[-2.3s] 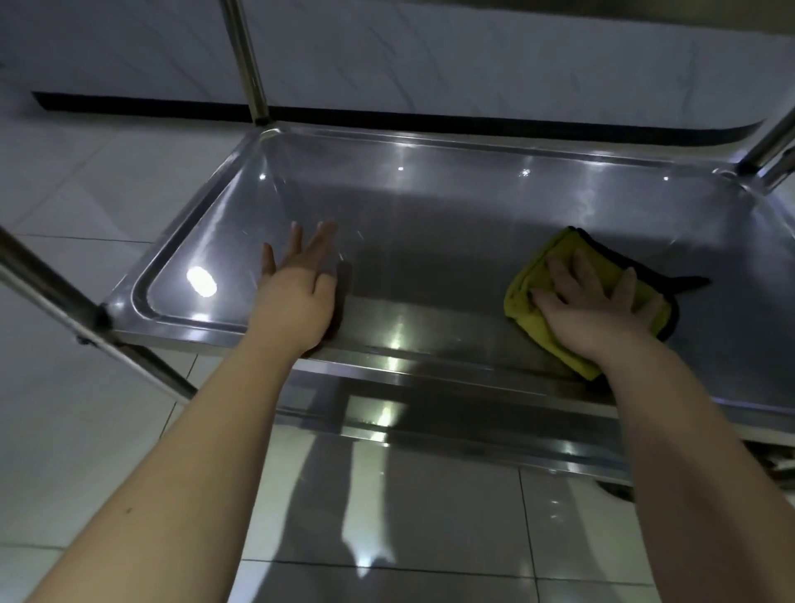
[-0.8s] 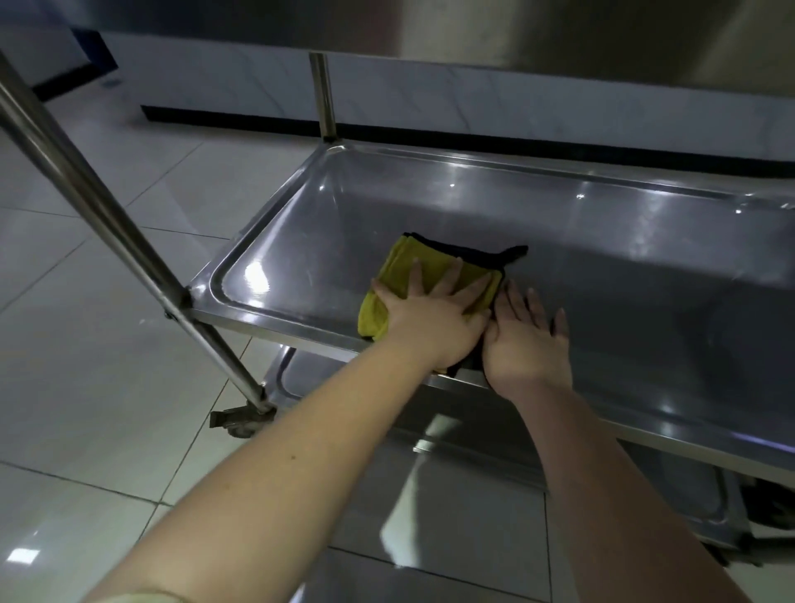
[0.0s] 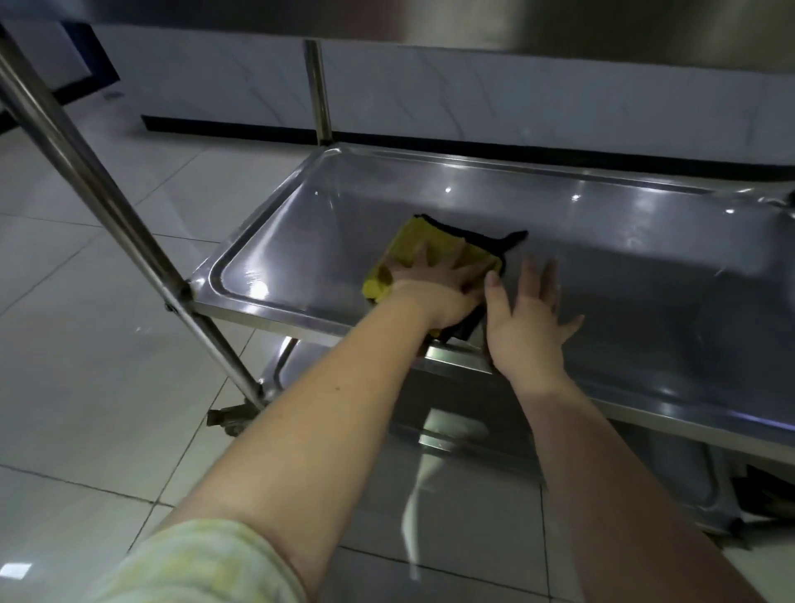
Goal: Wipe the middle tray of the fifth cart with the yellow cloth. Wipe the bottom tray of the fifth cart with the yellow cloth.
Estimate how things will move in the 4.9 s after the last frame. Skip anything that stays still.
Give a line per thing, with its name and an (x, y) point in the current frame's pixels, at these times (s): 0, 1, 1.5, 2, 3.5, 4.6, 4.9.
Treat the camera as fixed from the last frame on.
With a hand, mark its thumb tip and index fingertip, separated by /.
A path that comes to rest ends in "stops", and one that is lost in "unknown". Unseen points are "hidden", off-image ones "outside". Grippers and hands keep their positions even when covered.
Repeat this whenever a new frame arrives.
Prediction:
yellow cloth with black trim: (432, 274) (260, 300) (255, 297) (260, 281) (656, 514) (636, 452) (566, 435)
left hand: (485, 293)/(485, 260) (229, 298)/(193, 279) (213, 318)/(202, 314) (237, 306)/(230, 280) (643, 463)/(636, 446) (557, 433)/(559, 402) (529, 411)/(534, 384)
right hand: (493, 277)/(522, 253) (458, 314)/(465, 294) (289, 366)/(283, 307) (317, 301)/(297, 274) (694, 472)/(686, 456) (599, 427)/(620, 406) (534, 420)/(543, 391)

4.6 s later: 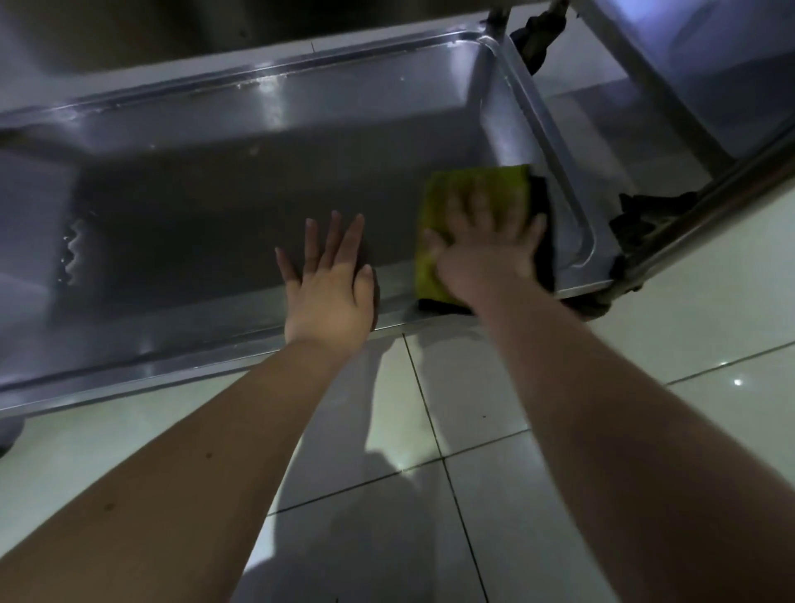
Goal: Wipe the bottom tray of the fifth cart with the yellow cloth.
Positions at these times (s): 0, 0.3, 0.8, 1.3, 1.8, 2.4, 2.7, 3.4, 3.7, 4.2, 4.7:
yellow cloth with black trim: (484, 239) (387, 261) (555, 209) (296, 247) (469, 219) (316, 273) (465, 238) (262, 298) (445, 239) (272, 297) (229, 303)
left hand: (364, 263)/(357, 215) (306, 249)/(304, 202) (274, 260)/(273, 227) (248, 268)/(227, 218) (264, 262)/(261, 221) (169, 287)/(160, 241) (151, 289)/(131, 239) (153, 294)/(158, 247) (162, 295)/(166, 249) (172, 294)/(172, 244) (270, 289)/(251, 248)
right hand: (426, 227)/(449, 185) (331, 260)/(334, 211) (509, 200)/(527, 163) (259, 280)/(236, 225) (414, 200)/(438, 165) (261, 283)/(263, 233) (428, 239)/(438, 200) (205, 310)/(204, 261) (400, 230)/(412, 192) (207, 309)/(220, 255) (267, 265)/(269, 221)

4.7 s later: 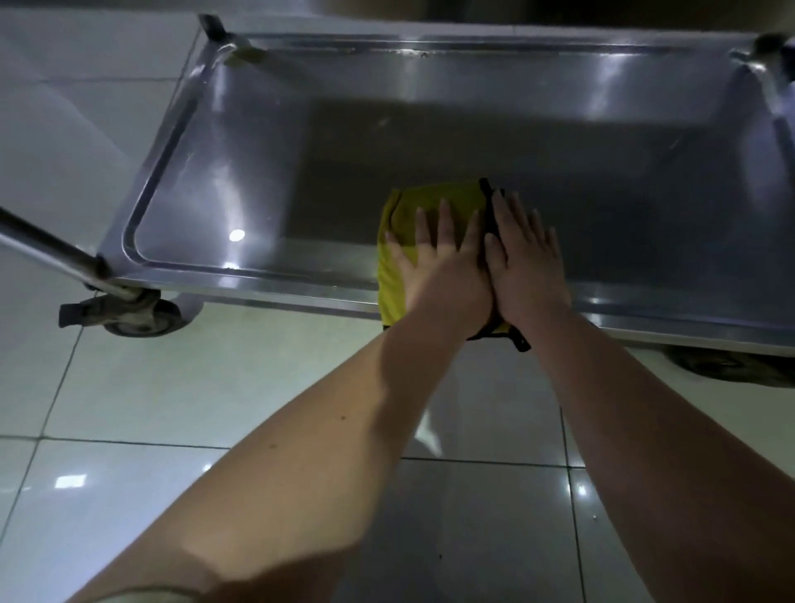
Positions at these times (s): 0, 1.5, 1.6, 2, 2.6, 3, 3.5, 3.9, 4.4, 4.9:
yellow cloth with black trim: (441, 257) (269, 228) (260, 229) (237, 233) (176, 228) (388, 193) (282, 182) (226, 209) (485, 263) (371, 233)
left hand: (489, 256)/(477, 212) (311, 231)/(299, 186) (302, 230)/(290, 189) (276, 231)/(265, 187) (220, 221)/(207, 187) (430, 205)/(422, 162) (321, 180)/(308, 138) (269, 201)/(249, 166) (549, 281)/(531, 222) (421, 244)/(403, 193)
right hand: (493, 233)/(503, 192) (462, 250)/(481, 207) (450, 241)/(472, 202) (333, 240)/(347, 197) (377, 237)/(401, 197) (420, 202)/(441, 174) (394, 221)/(416, 190) (406, 214)/(422, 193) (531, 194)/(530, 179) (528, 280)/(532, 237)

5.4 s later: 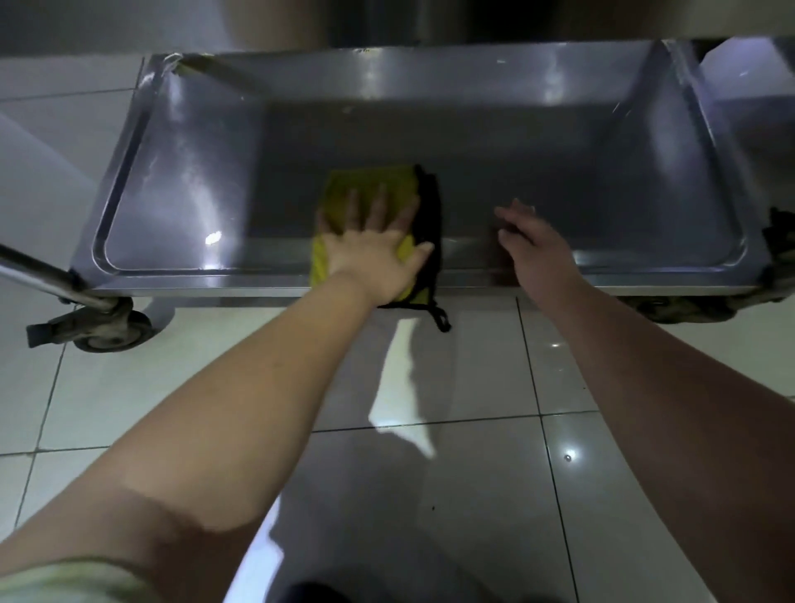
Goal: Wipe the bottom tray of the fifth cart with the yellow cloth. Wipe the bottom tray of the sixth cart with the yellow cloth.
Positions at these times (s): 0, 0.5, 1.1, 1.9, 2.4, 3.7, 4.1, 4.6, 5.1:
yellow cloth with black trim: (376, 236) (460, 256) (461, 261) hidden hidden hidden hidden hidden hidden
left hand: (427, 242)/(412, 198) (506, 305)/(517, 256) (445, 253)/(423, 180) unknown
right hand: (500, 234)/(492, 209) (507, 210)/(514, 176) (483, 252)/(486, 222) unknown

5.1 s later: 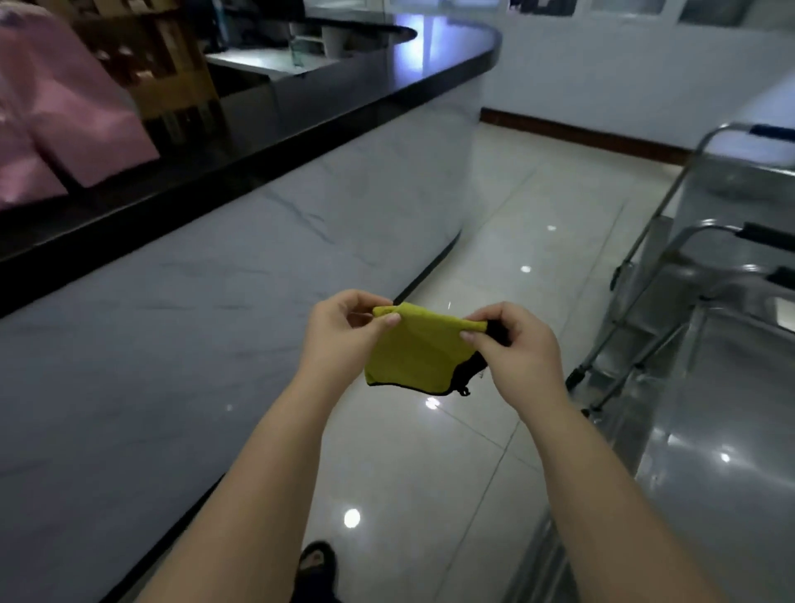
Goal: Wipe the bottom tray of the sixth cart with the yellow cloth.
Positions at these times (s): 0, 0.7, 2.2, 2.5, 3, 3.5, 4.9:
yellow cloth with black trim: (425, 349) (604, 247) (521, 473) (509, 510) (530, 583) outside outside
left hand: (398, 316)/(392, 310) (606, 224)/(607, 214) (532, 469)/(536, 467) (525, 511)/(529, 510) (567, 576)/(578, 591) (566, 564)/(582, 582) (571, 556)/(592, 571)
right hand: (465, 334)/(467, 324) (629, 263)/(637, 248) (511, 488)/(521, 483) (509, 534)/(515, 528) (548, 599)/outside outside outside

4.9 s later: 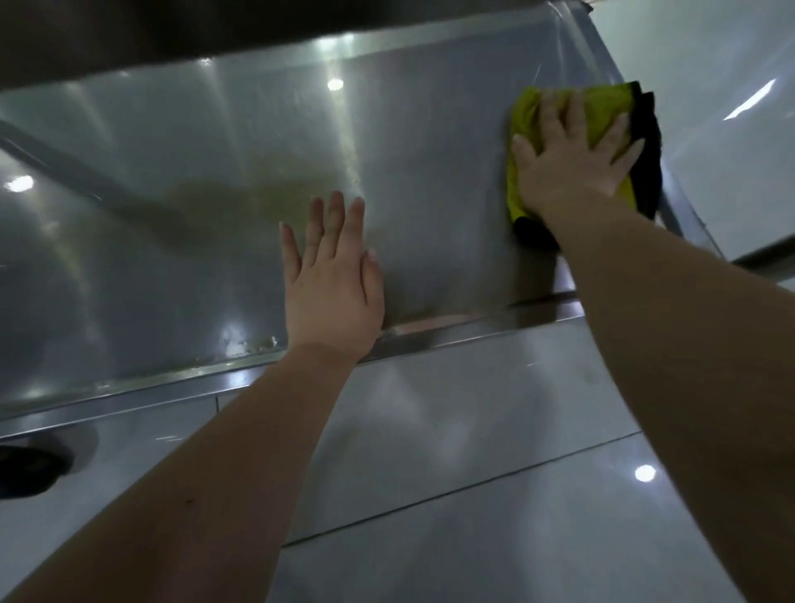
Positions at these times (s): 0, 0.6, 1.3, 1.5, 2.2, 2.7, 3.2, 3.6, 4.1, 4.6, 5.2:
yellow cloth with black trim: (584, 164) (414, 235) (355, 289) (351, 289) (355, 249) (488, 195) (293, 303) (278, 297) (122, 323) (294, 309) (49, 350)
left hand: (364, 251)/(351, 198) (293, 273)/(292, 223) (240, 290)/(228, 238) (237, 296)/(220, 240) (227, 290)/(214, 237) (221, 287)/(206, 234) (219, 301)/(227, 242) (313, 300)/(302, 242) (191, 314)/(167, 259) (359, 324)/(353, 258) (117, 343)/(99, 284)
right hand: (521, 136)/(553, 97) (346, 239)/(344, 182) (279, 293)/(286, 234) (283, 292)/(287, 236) (279, 244)/(295, 190) (425, 179)/(457, 140) (238, 348)/(231, 264) (360, 271)/(371, 229) (359, 278)/(367, 228) (378, 276)/(378, 227) (340, 281)/(350, 234)

